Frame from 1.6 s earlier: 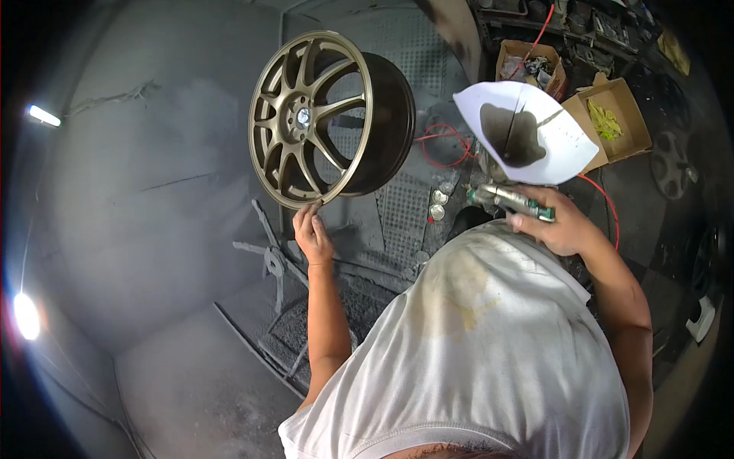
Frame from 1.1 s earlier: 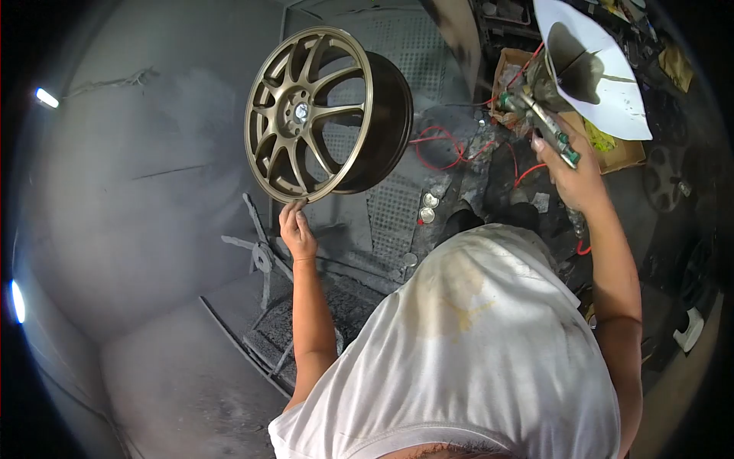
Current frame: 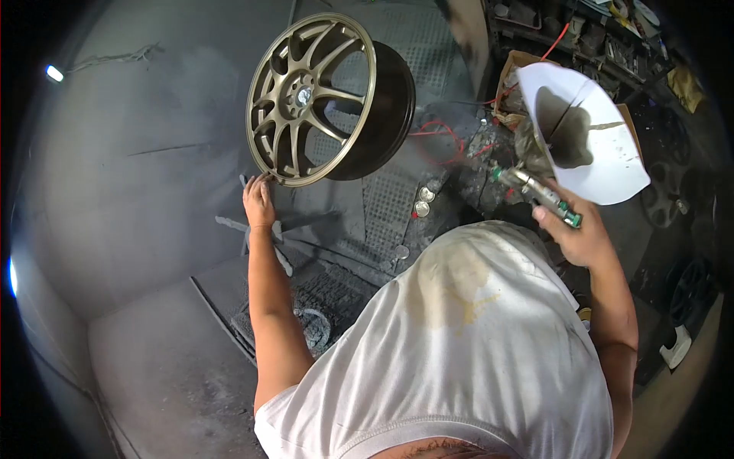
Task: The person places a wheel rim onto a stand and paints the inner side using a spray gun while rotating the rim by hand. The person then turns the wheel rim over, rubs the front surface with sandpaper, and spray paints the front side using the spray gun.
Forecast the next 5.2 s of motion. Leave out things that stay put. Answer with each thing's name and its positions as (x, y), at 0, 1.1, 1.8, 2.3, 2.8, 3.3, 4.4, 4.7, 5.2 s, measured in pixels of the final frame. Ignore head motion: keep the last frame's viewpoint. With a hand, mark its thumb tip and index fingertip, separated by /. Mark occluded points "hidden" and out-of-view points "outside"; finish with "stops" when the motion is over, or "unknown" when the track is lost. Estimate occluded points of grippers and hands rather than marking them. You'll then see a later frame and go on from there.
bronze wheel rim: (326, 101) (330, 121) (330, 121) (330, 121) (337, 115) (338, 119) (345, 152) (344, 157) (346, 159)
spray gun with metal cup: (532, 184) (571, 200) (542, 177) (521, 177) (534, 180) (521, 238) (529, 301) (541, 289) (540, 324)
paint-stained white paper cover: (578, 133) (626, 154) (589, 103) (569, 122) (570, 129) (545, 184) (567, 257) (581, 258) (596, 316)
left hand: (263, 183)/(269, 177) (297, 220)/(287, 208) (441, 271)/(452, 274) (361, 228)/(355, 222) (365, 199)/(353, 179) (324, 222)/(325, 210) (358, 255)/(359, 246) (363, 263)/(361, 250) (333, 284)/(335, 272)
right hand: (537, 216)/(542, 184) (570, 235)/(564, 207) (545, 214)/(537, 192) (520, 215)/(515, 189) (533, 209)/(535, 179) (525, 259)/(520, 239) (527, 319)/(528, 294) (538, 308)/(542, 290) (539, 345)/(545, 329)

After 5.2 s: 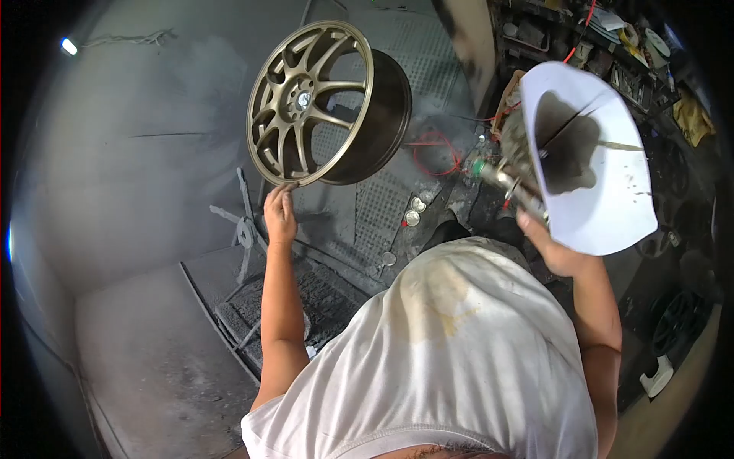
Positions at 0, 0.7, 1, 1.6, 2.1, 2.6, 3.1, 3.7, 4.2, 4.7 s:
bronze wheel rim: (325, 104) (326, 131) (329, 132) (338, 155) (330, 137) (337, 125) stops
spray gun with metal cup: (513, 184) (522, 237) (508, 274) (538, 315) (517, 205) (504, 145) (508, 196) (467, 321) (480, 371) (436, 362)
paint-stained white paper cover: (583, 155) (570, 193) (575, 220) (605, 269) (580, 168) (549, 82) (475, 166) (403, 406) (436, 422) (394, 353)
left hand: (287, 192)/(293, 186) (334, 218)/(332, 205) (307, 234)/(309, 222) (327, 258)/(327, 251) (302, 222)/(302, 218) (336, 254)/(331, 242) (493, 260)/(473, 242) (431, 414)/(422, 414) (456, 427)/(438, 428) (494, 418)/(499, 396)
right hand: (522, 224)/(522, 191) (521, 262)/(527, 238) (510, 302)/(512, 275) (537, 338)/(532, 316) (505, 233)/(510, 214) (506, 182)/(501, 163) (522, 208)/(501, 191) (497, 322)/(471, 324) (496, 371)/(478, 374) (455, 367)/(446, 364)

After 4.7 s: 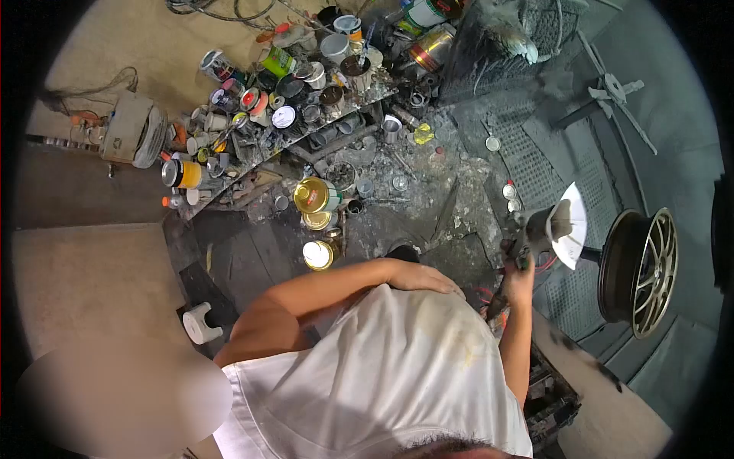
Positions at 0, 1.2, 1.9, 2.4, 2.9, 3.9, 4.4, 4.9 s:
spray gun with metal cup: (524, 244) (668, 315) (629, 337) (651, 363) (673, 351) (679, 334) (682, 330) (683, 323)
paint-stained white paper cover: (568, 226) (687, 328) (641, 365) (662, 385) (686, 367) (693, 349) (698, 346) (697, 339)
left hand: (450, 295)/(460, 297) (559, 244)/(558, 245) (598, 322)/(590, 328) (591, 278)/(575, 281) (614, 206)/(606, 216) (630, 209)/(627, 214) (611, 236)/(610, 241) (621, 220)/(617, 222)
right hand: (506, 257)/(509, 245) (661, 304)/(659, 308) (624, 328)/(626, 325) (647, 359)/(649, 355) (674, 348)/(668, 347) (678, 328)/(674, 331) (682, 324)/(677, 328) (682, 317)/(679, 319)

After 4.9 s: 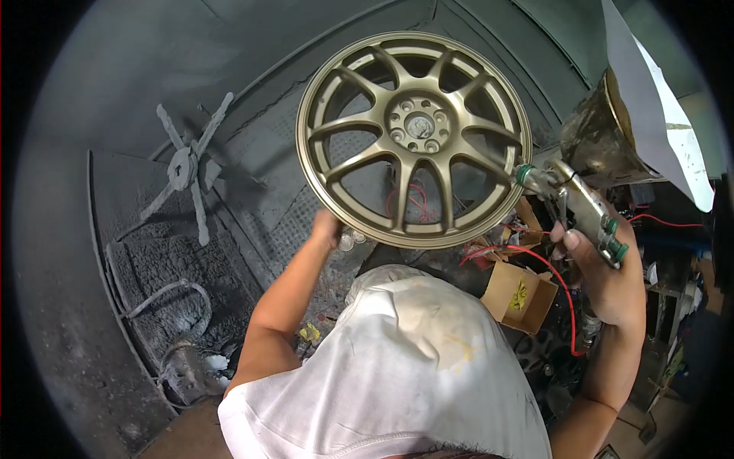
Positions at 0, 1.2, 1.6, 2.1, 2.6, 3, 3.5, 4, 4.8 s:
spray gun with metal cup: (583, 194) (576, 202) (570, 204) (578, 205) (581, 169) (567, 157) (582, 163) (587, 190) (609, 218)
paint-stained white paper cover: (656, 112) (645, 123) (640, 118) (653, 117) (642, 93) (627, 74) (654, 83) (673, 90) (686, 147)
left hand: (343, 202)/(349, 201) (394, 233)/(393, 226) (400, 238)/(398, 226) (398, 246)/(394, 230) (339, 197)/(343, 194) (366, 224)/(370, 218) (376, 227)/(381, 224) (384, 219)/(391, 219) (349, 212)/(353, 206)
right hand: (565, 239)/(563, 196) (565, 246)/(559, 201) (560, 251)/(552, 201) (567, 251)/(560, 198) (568, 209)/(565, 170) (557, 197)/(551, 159) (570, 212)/(566, 170) (577, 237)/(573, 184) (599, 259)/(599, 215)

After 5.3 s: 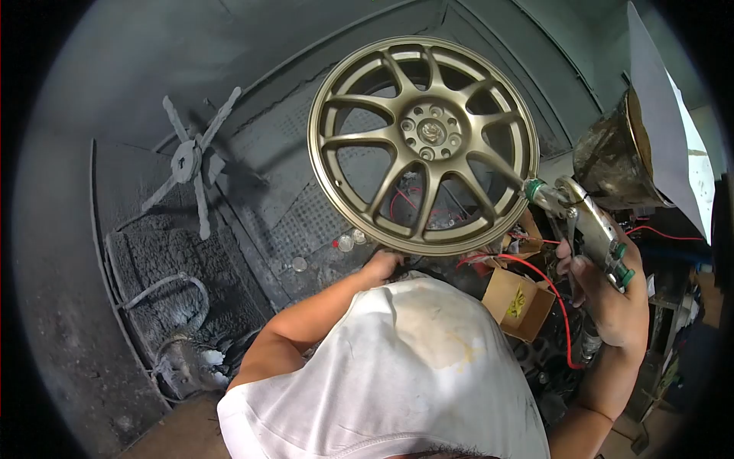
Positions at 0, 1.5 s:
spray gun with metal cup: (587, 212) (631, 246)
paint-stained white paper cover: (669, 129) (690, 227)
left hand: (403, 257)/(408, 252) (384, 227)/(391, 227)
right hand: (574, 262)/(572, 208) (620, 264)/(614, 248)

